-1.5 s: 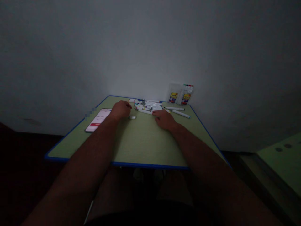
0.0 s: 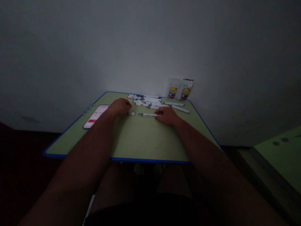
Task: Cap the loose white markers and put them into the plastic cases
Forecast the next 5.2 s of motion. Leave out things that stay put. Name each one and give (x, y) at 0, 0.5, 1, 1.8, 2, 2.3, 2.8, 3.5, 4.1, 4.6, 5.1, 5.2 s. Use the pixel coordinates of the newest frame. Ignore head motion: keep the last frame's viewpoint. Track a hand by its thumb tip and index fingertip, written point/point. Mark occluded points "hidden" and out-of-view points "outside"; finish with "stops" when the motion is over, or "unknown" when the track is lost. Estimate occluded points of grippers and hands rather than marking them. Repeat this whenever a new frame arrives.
white marker with green ends: (150, 116) (150, 115) (155, 111) (159, 105) (159, 105) (159, 105) (161, 105) (164, 103) (166, 103) (165, 103) (162, 103) (160, 103)
white marker cap with green top: (131, 114) (131, 113) (131, 113) (138, 104) (138, 104) (137, 103) (137, 103) (138, 103) (138, 103) (138, 104) (137, 102) (137, 101)
left hand: (129, 108)/(131, 108) (129, 112)/(132, 111) (131, 115)/(133, 113) (139, 108)/(139, 104) (139, 107)/(139, 103) (139, 106)/(138, 103) (139, 106)/(138, 103) (139, 106)/(138, 103) (140, 106)/(138, 103) (140, 107)/(139, 103) (140, 105)/(138, 102) (140, 104)/(138, 101)
right hand: (157, 117)/(155, 114) (157, 117)/(155, 115) (159, 113)/(159, 113) (162, 108)/(161, 107) (162, 108)/(161, 108) (162, 109)/(161, 107) (162, 106)/(162, 104) (161, 104)/(161, 102) stops

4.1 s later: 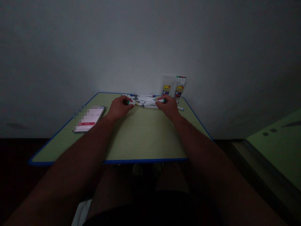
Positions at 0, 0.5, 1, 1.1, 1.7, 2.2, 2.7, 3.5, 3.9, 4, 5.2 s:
white marker with green ends: (159, 101) (158, 102) (155, 102) (153, 102) (152, 101) (151, 103) (151, 103) (150, 106) (146, 106) (146, 105) (149, 107)
white marker cap with green top: (131, 103) (131, 103) (130, 102) (129, 101) (130, 102) (133, 103) (134, 104) (136, 104) (134, 107) (133, 107) (136, 107)
left hand: (133, 106)/(132, 103) (133, 107)/(132, 103) (133, 105)/(132, 101) (133, 104)/(131, 100) (134, 105)/(132, 101) (136, 107)/(134, 102) (137, 108)/(135, 103) (139, 108)/(138, 104) (137, 109)/(136, 107) (136, 110)/(136, 107) (140, 110)/(138, 107)
right hand: (156, 102)/(157, 100) (156, 103)/(157, 102) (155, 103)/(156, 101) (155, 103)/(156, 100) (154, 102)/(157, 100) (154, 103)/(156, 100) (153, 104)/(155, 101) (153, 107)/(153, 106) (149, 106)/(151, 103) (148, 106)/(150, 103) (153, 107)/(152, 107)

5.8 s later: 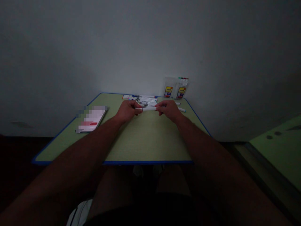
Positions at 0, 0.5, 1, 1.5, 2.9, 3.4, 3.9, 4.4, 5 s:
white marker with green ends: (151, 109) (151, 108) (147, 107) (147, 105) (153, 102) (179, 85) (193, 72) (184, 82) (179, 87)
white marker cap with green top: (139, 109) (138, 107) (138, 100) (142, 101) (142, 107) (169, 88) (183, 78) hidden hidden
left hand: (142, 111)/(140, 110) (143, 110)/(140, 108) (145, 106)/(142, 103) (144, 105)/(140, 103) (141, 110)/(143, 108) (143, 115)/(145, 113) stops
right hand: (155, 108)/(155, 108) (156, 107)/(155, 107) (153, 108)/(152, 107) (152, 106)/(152, 106) (164, 97)/(166, 98) (194, 81)/(196, 81) (208, 67)/(211, 64) (190, 73)/(191, 73) (183, 79)/(186, 79)

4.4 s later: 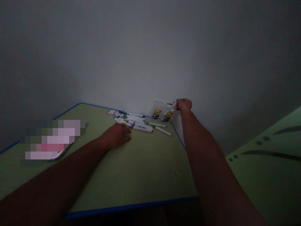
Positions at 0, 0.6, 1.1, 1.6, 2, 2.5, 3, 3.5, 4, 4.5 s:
white marker with green ends: (172, 108) (166, 111) stops
left hand: (131, 137)/(131, 134) (131, 137)/(131, 133) (131, 137)/(131, 134) (131, 137)/(131, 133) (131, 137)/(131, 134) (130, 139)/(130, 134) (129, 140)/(128, 133) (124, 134)/(123, 134) (112, 128)/(112, 123) (114, 129)/(114, 121)
right hand: (177, 102)/(178, 101) (170, 105)/(173, 105) unknown

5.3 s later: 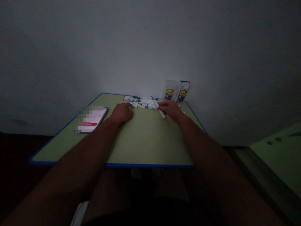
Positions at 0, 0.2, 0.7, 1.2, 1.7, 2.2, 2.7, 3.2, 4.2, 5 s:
left hand: (131, 112)/(131, 106) (132, 112)/(132, 106) (134, 112)/(133, 102) (133, 111)/(134, 106) (133, 111)/(134, 108) (134, 109)/(135, 106) (139, 107)/(140, 106) (139, 106)/(140, 103) (140, 107)/(141, 105) (139, 109)/(138, 107)
right hand: (157, 108)/(156, 106) (158, 108)/(158, 108) (157, 107)/(160, 109) (155, 105)/(160, 109) (155, 104)/(160, 109) (156, 105)/(159, 109) (156, 105)/(159, 108) (155, 105)/(159, 109) (155, 107)/(158, 109) (157, 111)/(157, 113)

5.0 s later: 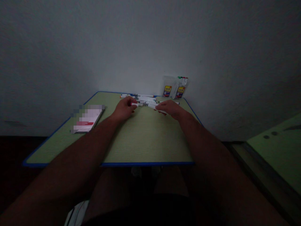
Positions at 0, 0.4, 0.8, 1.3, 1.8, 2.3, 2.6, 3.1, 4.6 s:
white marker with pink ends: (157, 109) (154, 111) (153, 111) (153, 111) (154, 111) (150, 106) (149, 105) stops
white marker cap with pink top: (135, 104) (137, 106) (139, 108) (140, 109) (142, 109) (137, 106) (137, 107) (136, 106) (138, 104)
left hand: (137, 106)/(136, 104) (138, 109)/(138, 105) (141, 111)/(140, 107) (142, 112)/(141, 108) (145, 112)/(143, 108) (140, 108)/(139, 106) (139, 110)/(138, 107) (139, 108)/(138, 106) (147, 110)/(146, 104)
right hand: (155, 108)/(156, 111) (154, 111)/(156, 114) (153, 112)/(155, 114) (153, 112)/(154, 115) (154, 113)/(153, 112) (152, 108)/(154, 104) (150, 108)/(150, 103) (154, 106)/(152, 105) (151, 109)/(149, 106)

